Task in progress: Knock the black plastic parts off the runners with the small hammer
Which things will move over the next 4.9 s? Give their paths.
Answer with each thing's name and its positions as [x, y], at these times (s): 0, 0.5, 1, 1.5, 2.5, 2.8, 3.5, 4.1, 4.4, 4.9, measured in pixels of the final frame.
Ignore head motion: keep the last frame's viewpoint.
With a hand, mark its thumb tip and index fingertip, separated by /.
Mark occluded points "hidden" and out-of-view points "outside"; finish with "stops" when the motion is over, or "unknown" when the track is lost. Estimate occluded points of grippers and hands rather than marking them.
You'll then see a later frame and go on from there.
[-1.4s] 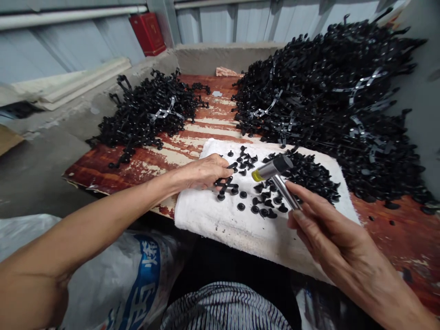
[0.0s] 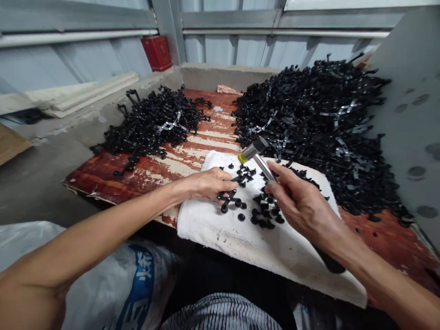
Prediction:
small hammer with yellow tip: [271, 178] [269, 193] [252, 181] [250, 182] [277, 193] [277, 193] [271, 187] [272, 171] [271, 170] [265, 174]
black plastic linked strip: [227, 193] [232, 194] [207, 200] [208, 198] [220, 187] stops
left hand: [242, 187]/[230, 192] [227, 185]/[218, 203] [213, 190]/[209, 197] [217, 190]/[212, 197] [227, 180]/[223, 186] stops
right hand: [265, 186]/[256, 169] [251, 186]/[258, 197] [252, 183]/[243, 181] [257, 188]/[246, 183] [279, 197]/[271, 193] [279, 198]/[270, 193] [275, 192]/[262, 180] [272, 180]/[257, 158] [272, 179]/[257, 160] [270, 182]/[252, 167]

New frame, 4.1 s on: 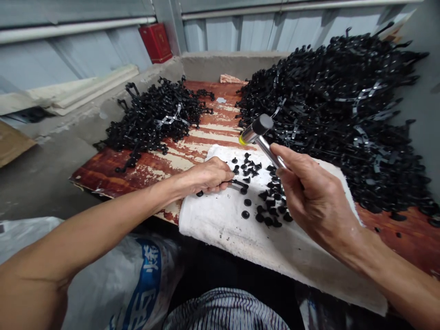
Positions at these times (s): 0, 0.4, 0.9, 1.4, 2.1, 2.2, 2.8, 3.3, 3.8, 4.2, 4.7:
small hammer with yellow tip: [278, 166] [278, 164] [270, 169] [268, 164] [370, 208] [375, 221] [367, 233] [362, 234] [358, 236] stops
bunch of small black plastic pins: [276, 192] [276, 192] [276, 192] [276, 192] [276, 192] [276, 192] [308, 186] [310, 190] [289, 189] [290, 189] [293, 187]
right hand: [279, 175]/[262, 152] [278, 174]/[261, 154] [276, 178]/[256, 161] [276, 178]/[257, 159] [362, 185]/[355, 171] [374, 198]/[365, 187] [363, 204]/[358, 206] [353, 204]/[356, 207] [344, 208]/[353, 209] [340, 211]/[350, 208] [347, 210]/[352, 206]

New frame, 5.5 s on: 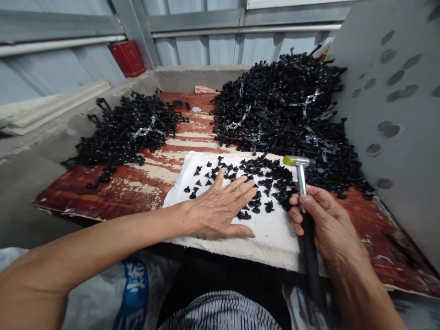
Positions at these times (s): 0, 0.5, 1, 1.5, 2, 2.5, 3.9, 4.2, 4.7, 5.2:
small hammer with yellow tip: [306, 215] [306, 215] [305, 215] [303, 214] [303, 213] [302, 210] [303, 199] [305, 198] [309, 198] [313, 205]
black plastic linked strip: hidden hidden hidden hidden hidden hidden hidden hidden [261, 139] [223, 168]
left hand: [256, 236]/[257, 193] [245, 241]/[249, 191] [208, 252]/[218, 197] [209, 246]/[214, 198] [213, 232]/[215, 197] [202, 212]/[206, 187] [207, 189]/[211, 180] [222, 171]/[224, 162] [254, 137]/[257, 142] [240, 158]/[233, 162]
right hand: [296, 193]/[301, 192] [299, 194]/[302, 193] [295, 197]/[302, 193] [290, 199]/[298, 194] [289, 197]/[298, 193] [291, 197]/[299, 194] [291, 190]/[297, 190] [300, 189]/[299, 191] [307, 188]/[302, 189] [302, 195]/[304, 193]

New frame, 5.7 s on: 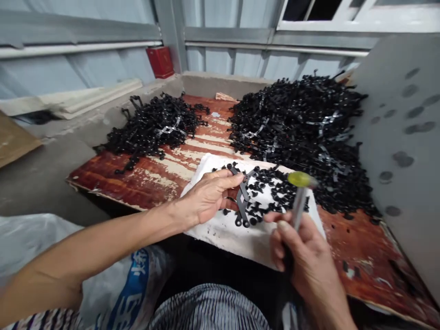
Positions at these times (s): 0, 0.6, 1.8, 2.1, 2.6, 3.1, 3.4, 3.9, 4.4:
small hammer with yellow tip: [294, 229] [271, 233] [270, 247] [253, 253] [253, 252] [263, 250] stops
black plastic linked strip: [241, 194] [241, 204] [257, 241] [232, 247] [203, 231] [208, 224] [209, 225] [210, 224] [203, 220]
left hand: [247, 175]/[241, 182] [240, 188]/[238, 189] [246, 247]/[250, 240] [223, 244]/[226, 248] [210, 222]/[202, 237] [221, 211]/[207, 219] [226, 212]/[208, 219] [223, 209]/[209, 218] [212, 206]/[202, 215]
right hand: [278, 219]/[283, 222] [254, 217]/[263, 222] [259, 230]/[254, 228] [242, 240]/[239, 239] [244, 242]/[239, 235] [253, 241]/[250, 235] stops

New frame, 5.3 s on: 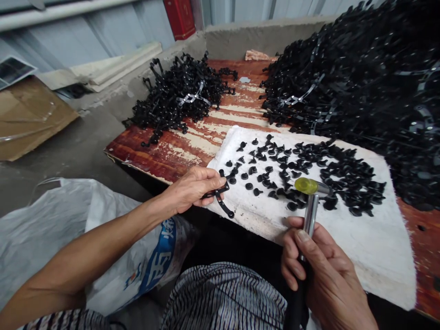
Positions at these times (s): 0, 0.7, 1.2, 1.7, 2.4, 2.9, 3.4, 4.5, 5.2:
small hammer with yellow tip: [307, 237] [307, 236] [293, 215] [269, 193] [255, 189] [271, 185] [279, 192] [298, 210] [297, 211]
black plastic linked strip: [220, 196] [220, 197] [217, 196] [216, 195] [214, 194] [219, 203] [235, 202] [236, 182] [235, 183]
left hand: [233, 182]/[220, 190] [226, 181]/[221, 190] [223, 181]/[218, 189] [222, 182]/[216, 188] [224, 183]/[215, 190] [232, 194]/[221, 203] [243, 197]/[234, 186] [239, 180]/[232, 179] [239, 180]/[231, 178]
right hand: [292, 226]/[287, 221] [292, 224]/[287, 220] [288, 222]/[281, 193] [278, 209]/[258, 177] [279, 213]/[256, 174] [258, 189]/[254, 183] [256, 190]/[265, 201] [285, 206]/[274, 209] [282, 206]/[272, 208]

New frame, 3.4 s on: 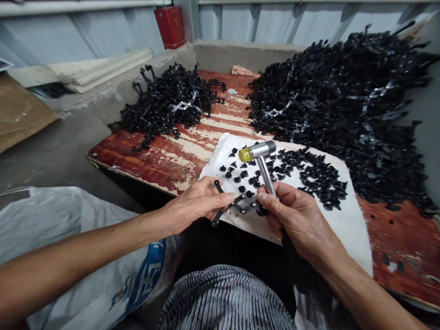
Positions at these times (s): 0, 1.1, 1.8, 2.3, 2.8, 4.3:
small hammer with yellow tip: [271, 192] [286, 208] [285, 208] [279, 196] [279, 195] [291, 220]
black plastic linked strip: [232, 204] [230, 186] [230, 187] [229, 186] [230, 186] [234, 212]
left hand: [240, 198]/[229, 189] [233, 184]/[227, 182] [233, 183]/[226, 182] [233, 181]/[226, 180] [234, 182]/[225, 181] [242, 201]/[231, 211]
right hand: [252, 191]/[258, 201] [275, 204]/[266, 208] [273, 204]/[263, 207] [290, 214]/[273, 182] [293, 221]/[274, 186] [291, 230]/[283, 200]

